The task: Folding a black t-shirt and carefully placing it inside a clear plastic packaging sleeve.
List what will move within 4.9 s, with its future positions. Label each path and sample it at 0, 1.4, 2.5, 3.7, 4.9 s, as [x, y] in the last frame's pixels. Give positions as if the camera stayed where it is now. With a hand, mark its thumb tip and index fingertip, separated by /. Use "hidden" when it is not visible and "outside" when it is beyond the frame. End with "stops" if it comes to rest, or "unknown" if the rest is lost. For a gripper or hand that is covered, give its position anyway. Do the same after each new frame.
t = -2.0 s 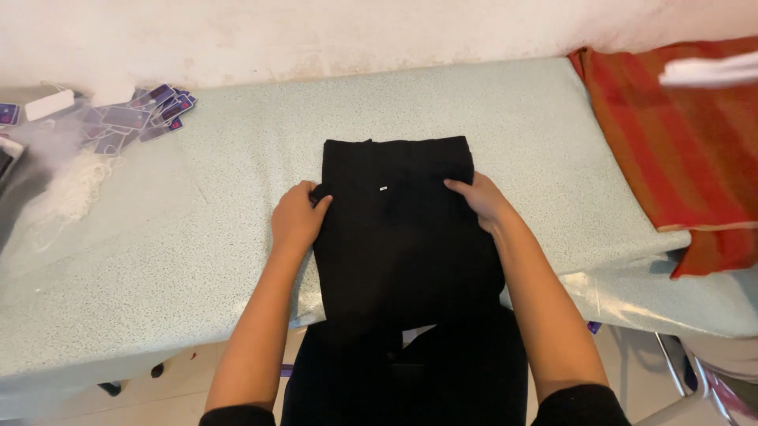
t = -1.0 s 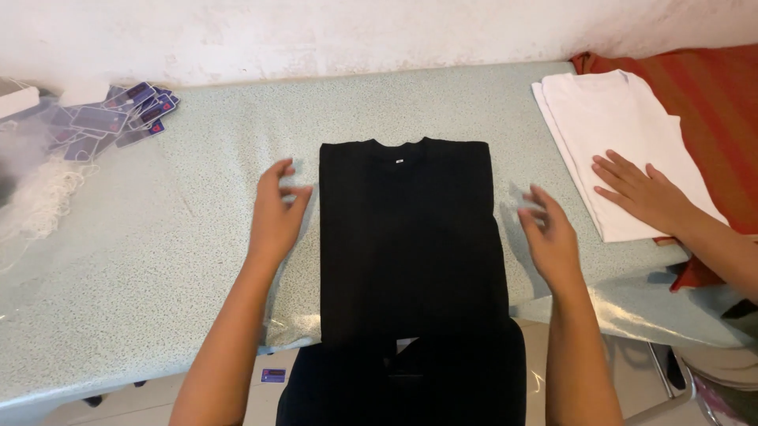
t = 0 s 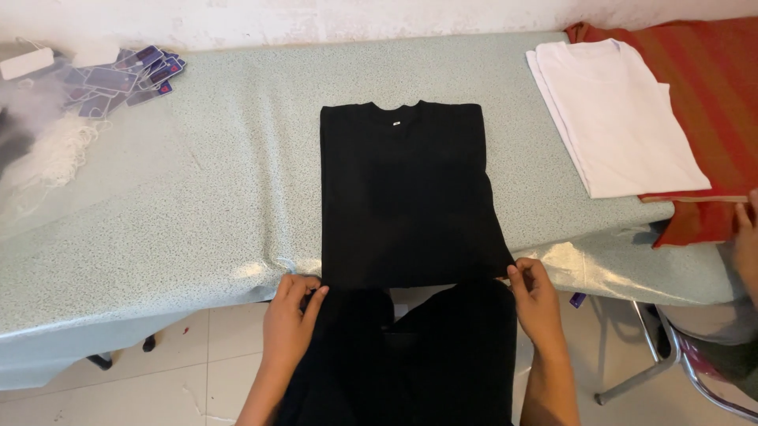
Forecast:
black t-shirt: [410, 195] [405, 189] [405, 188] [398, 183] [403, 169]
left hand: [324, 291]/[321, 291] [401, 174]/[382, 149] [389, 168]/[367, 139] [406, 237]/[380, 197] [378, 222]/[347, 186]
right hand: [511, 267]/[510, 274] [413, 169]/[423, 142] [378, 150]/[384, 125] [437, 195]/[455, 169] [472, 148]/[479, 139]

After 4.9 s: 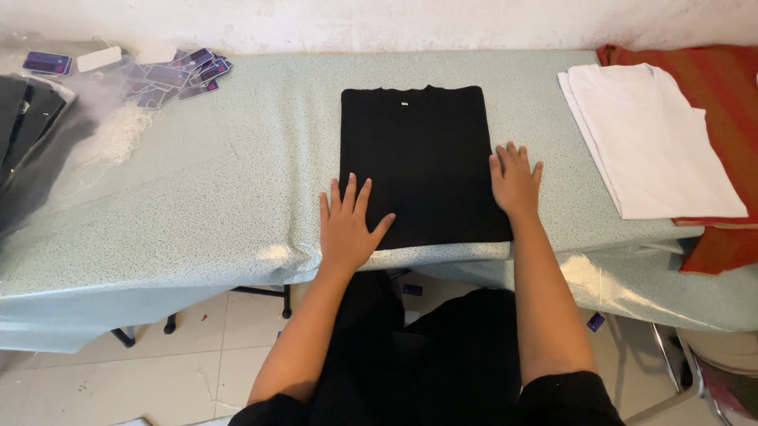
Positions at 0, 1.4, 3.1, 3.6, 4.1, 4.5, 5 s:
left hand: [395, 216]/[368, 181] [296, 296]/[274, 261] unknown

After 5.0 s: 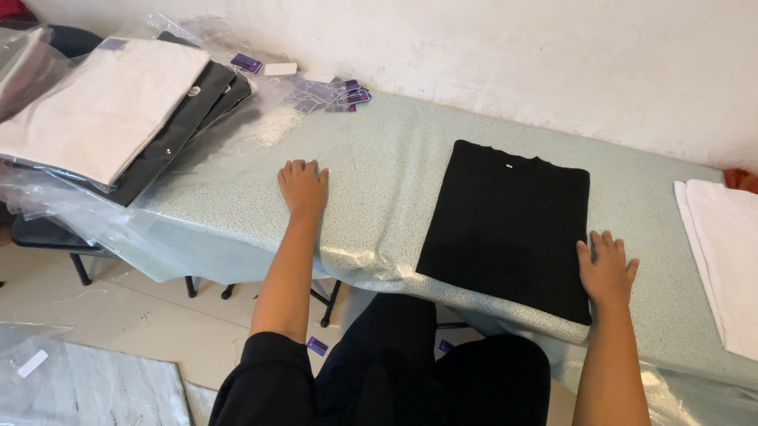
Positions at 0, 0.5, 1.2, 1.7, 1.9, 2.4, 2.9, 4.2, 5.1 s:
plain clear plastic sleeve: hidden hidden [259, 142] [338, 145] [385, 159] [391, 150] [425, 147] [450, 249] [469, 252]
clear plastic sleeve with white sticker: [243, 144] [258, 144] [257, 136] [333, 138] [379, 151] [379, 142] [409, 140] [445, 213] [468, 217]
left hand: [325, 170]/[314, 164] [350, 183]/[339, 169] [365, 162]/[355, 145] [434, 197]/[439, 173] [460, 225]/[465, 189] [318, 158]/[310, 146] [344, 174]/[327, 148] [367, 257]/[363, 231] [399, 273]/[382, 240]
right hand: [581, 242]/[593, 232] [581, 245]/[593, 235] [585, 245]/[597, 234] [583, 245]/[595, 234] [585, 244]/[596, 234] [437, 222]/[434, 189] [481, 178]/[484, 173] [494, 317]/[494, 300] [465, 347]/[462, 331]

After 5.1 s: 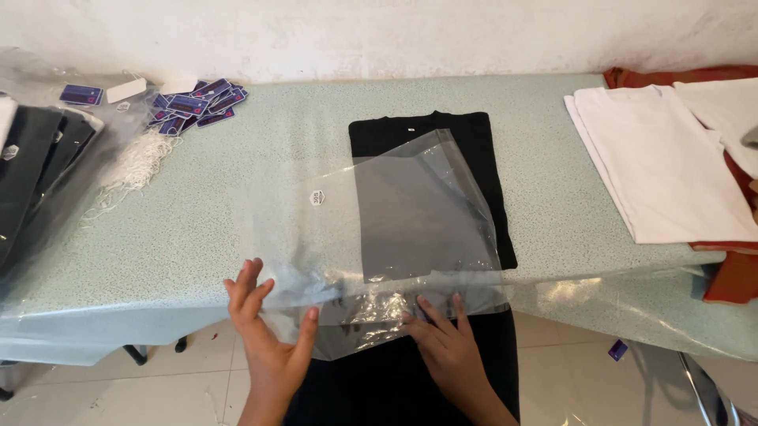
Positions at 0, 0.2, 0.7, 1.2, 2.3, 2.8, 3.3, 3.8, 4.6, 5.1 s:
plain clear plastic sleeve: [381, 251] [379, 253] [390, 259] [423, 260] [615, 305] [638, 320] [552, 314] [363, 268] [392, 246] [317, 252]
clear plastic sleeve with white sticker: [353, 231] [351, 231] [357, 234] [381, 247] [173, 186] [148, 196] [158, 196] stops
left hand: [309, 307]/[272, 283] [283, 282]/[249, 248] [295, 279]/[276, 249] [299, 247]/[295, 221] [117, 228]/[71, 224] [197, 220]/[177, 206] [395, 353]/[393, 303] [375, 358]/[369, 299] [409, 355]/[420, 353] [301, 298]/[307, 310]
right hand: [411, 340]/[402, 328] [417, 342]/[406, 306] [422, 342]/[419, 309] [477, 347]/[466, 337] [656, 329]/[659, 318] [724, 353]/outside [576, 298]/[568, 274] [344, 346]/[325, 314] [471, 311]/[473, 316] [444, 322]/[436, 310]

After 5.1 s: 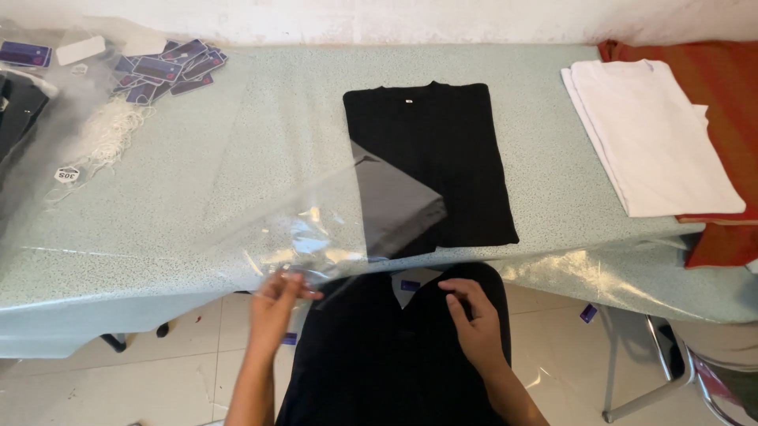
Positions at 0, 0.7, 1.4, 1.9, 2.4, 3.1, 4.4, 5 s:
black t-shirt: [429, 169] [439, 181] [500, 202] [492, 200] [514, 240] [459, 333] [425, 323] [442, 297]
plain clear plastic sleeve: [314, 231] [240, 226] [338, 200] [340, 212] [339, 202] [337, 195] [341, 207] [340, 198]
left hand: [299, 278]/[306, 290] [217, 280]/[231, 285] [332, 268]/[339, 270] [325, 295]/[270, 273] [355, 297]/[373, 274] [353, 288]/[362, 264] [341, 295]/[347, 265] [370, 284]/[377, 261]
right hand: [448, 297]/[439, 286] [416, 252]/[408, 235] [562, 267]/[558, 263] [544, 223]/[556, 207] [532, 250]/[530, 233] [502, 354]/[486, 314] [454, 336]/[455, 307] [452, 304]/[420, 278]

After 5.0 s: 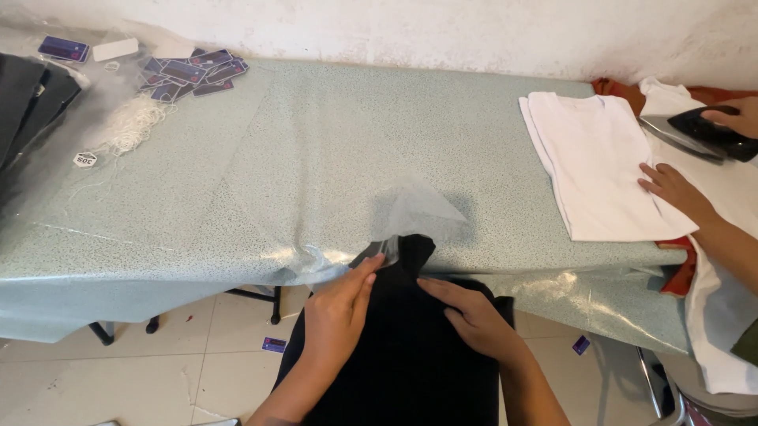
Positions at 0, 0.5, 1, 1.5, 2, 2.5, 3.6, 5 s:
black t-shirt: [438, 302] [471, 246] [477, 198] [479, 196] [436, 189] [437, 189] [436, 206] [424, 211]
plain clear plastic sleeve: [349, 195] [379, 200] [381, 164] [389, 157] [350, 162] [350, 165] [339, 163] [329, 165]
left hand: [372, 279]/[380, 257] [420, 298]/[414, 271] [412, 324]/[412, 301] [356, 231]/[343, 209] [305, 207]/[297, 190] [308, 210]/[305, 206] [370, 262]/[370, 261] [374, 268]/[375, 267]
right hand: [447, 309]/[419, 282] [479, 215]/[480, 196] [466, 171]/[463, 157] [517, 200]/[535, 185] [487, 194]/[511, 191] [515, 198]/[522, 198] [368, 222]/[372, 197] [360, 233]/[348, 211]

